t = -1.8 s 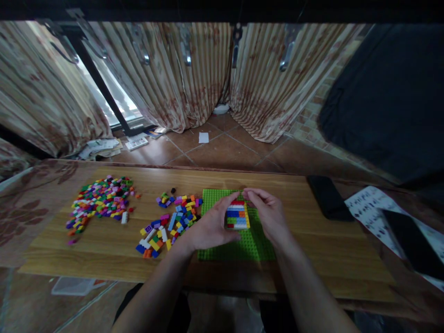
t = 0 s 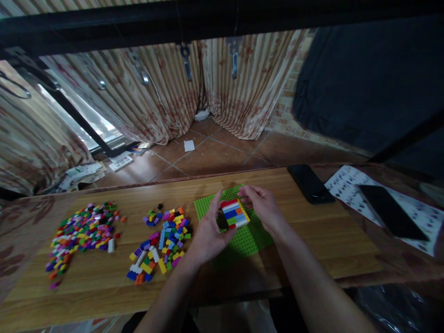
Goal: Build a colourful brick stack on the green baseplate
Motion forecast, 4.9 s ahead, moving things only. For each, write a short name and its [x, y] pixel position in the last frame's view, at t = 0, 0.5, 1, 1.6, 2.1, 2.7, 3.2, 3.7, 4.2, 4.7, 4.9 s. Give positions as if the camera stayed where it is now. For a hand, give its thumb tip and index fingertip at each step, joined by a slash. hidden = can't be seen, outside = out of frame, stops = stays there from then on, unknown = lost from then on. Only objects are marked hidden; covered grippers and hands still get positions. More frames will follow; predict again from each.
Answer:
long light blue brick: [163, 237] [163, 237] [163, 237] [163, 237] [163, 237] hidden hidden hidden [205, 205] [212, 207] [215, 209]
left hand: [235, 228]/[221, 191] [229, 232]/[222, 192] [239, 233]/[219, 188] [239, 234]/[221, 189] [238, 234]/[221, 191] [183, 211]/[185, 206] [160, 245]/[161, 241] [161, 234]/[158, 240] [206, 213]/[207, 216] [210, 215]/[214, 218] [214, 218]/[218, 218]
right hand: [243, 186]/[238, 191] [237, 191]/[233, 196] [237, 192]/[233, 197] [232, 195]/[230, 200] [226, 205]/[227, 204] [237, 194]/[238, 196] [238, 193]/[239, 195] [239, 191]/[239, 193] stops

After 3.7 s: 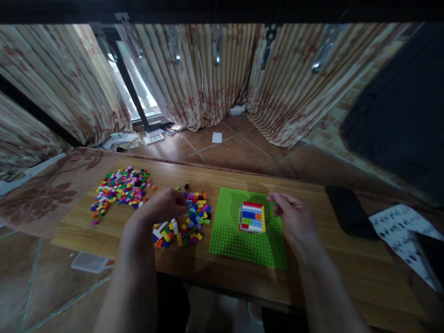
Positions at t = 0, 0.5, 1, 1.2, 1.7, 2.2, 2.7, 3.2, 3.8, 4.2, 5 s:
long light blue brick: hidden [233, 196] [237, 201] [240, 203] stops
left hand: [185, 210]/[181, 214] [233, 204]/[233, 207] [234, 207]/[236, 211] [238, 211]/[241, 213] [240, 213]/[244, 219] [243, 211]/[244, 213] stops
right hand: [272, 193]/[269, 195] [274, 192]/[269, 195] [273, 191]/[269, 195] [273, 191]/[268, 196] [264, 197]/[260, 199] [261, 200]/[257, 203] stops

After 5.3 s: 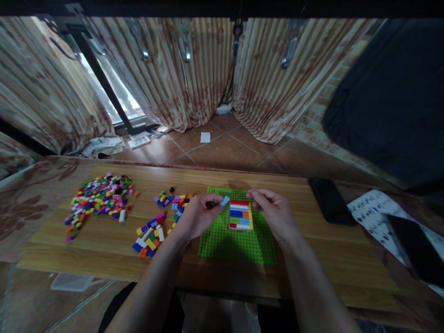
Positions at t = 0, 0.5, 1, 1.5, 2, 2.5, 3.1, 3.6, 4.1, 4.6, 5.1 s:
long light blue brick: [225, 201] [237, 206] [240, 199] [238, 203] [250, 199] [252, 206] [251, 208] [251, 207] [251, 207] [250, 207] [251, 211]
left hand: [224, 207]/[229, 209] [233, 209]/[241, 208] [222, 204]/[227, 194] [226, 207]/[232, 199] [230, 209]/[236, 198] [234, 211]/[238, 200] [234, 212]/[238, 201] [235, 211]/[238, 201] [235, 212]/[238, 201] [235, 212]/[238, 202] [227, 206]/[232, 197]
right hand: [251, 192]/[247, 194] [241, 209]/[237, 204] [249, 200]/[245, 198] [246, 203]/[240, 200] [257, 199]/[255, 200] [252, 212]/[252, 205] [246, 217]/[248, 203] [250, 212]/[249, 203] [249, 212]/[251, 204] [246, 212]/[250, 204] [260, 201]/[259, 198]

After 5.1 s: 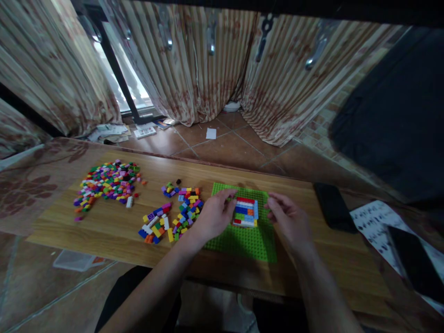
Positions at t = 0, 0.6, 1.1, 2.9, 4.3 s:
left hand: [234, 203]/[239, 194] [231, 218]/[242, 203] [181, 190]/[187, 190] [160, 199]/[160, 200] [207, 202]/[209, 201]
right hand: [267, 200]/[265, 197] [252, 227]/[252, 199] [266, 225]/[259, 203] [282, 191]/[283, 186] [276, 189]/[276, 187]

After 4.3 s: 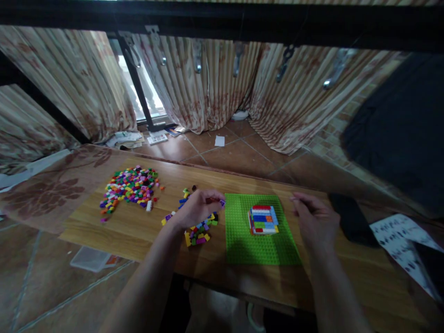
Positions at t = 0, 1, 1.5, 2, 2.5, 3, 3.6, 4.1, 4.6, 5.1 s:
long yellow brick: [187, 239] [187, 239] [187, 239] [187, 239] [187, 239] [189, 240] [268, 199] [268, 203] [259, 209] [262, 208]
purple brick: [222, 202] [206, 199] [191, 201] hidden hidden hidden hidden hidden hidden hidden
left hand: [225, 207]/[226, 207] [211, 206]/[211, 199] [190, 209]/[196, 204] [188, 207]/[194, 206] [185, 191]/[189, 187] [186, 191]/[191, 188] [229, 204]/[236, 205] [247, 207]/[252, 204] [251, 209]/[257, 208] [254, 209]/[258, 208]
right hand: [293, 197]/[292, 195] [287, 200]/[286, 197] [285, 203]/[282, 199] [286, 203]/[284, 198] [190, 254]/[183, 238] [185, 247]/[185, 235] [263, 203]/[261, 195] [272, 207]/[263, 201] [266, 211]/[255, 204] [267, 210]/[261, 208]

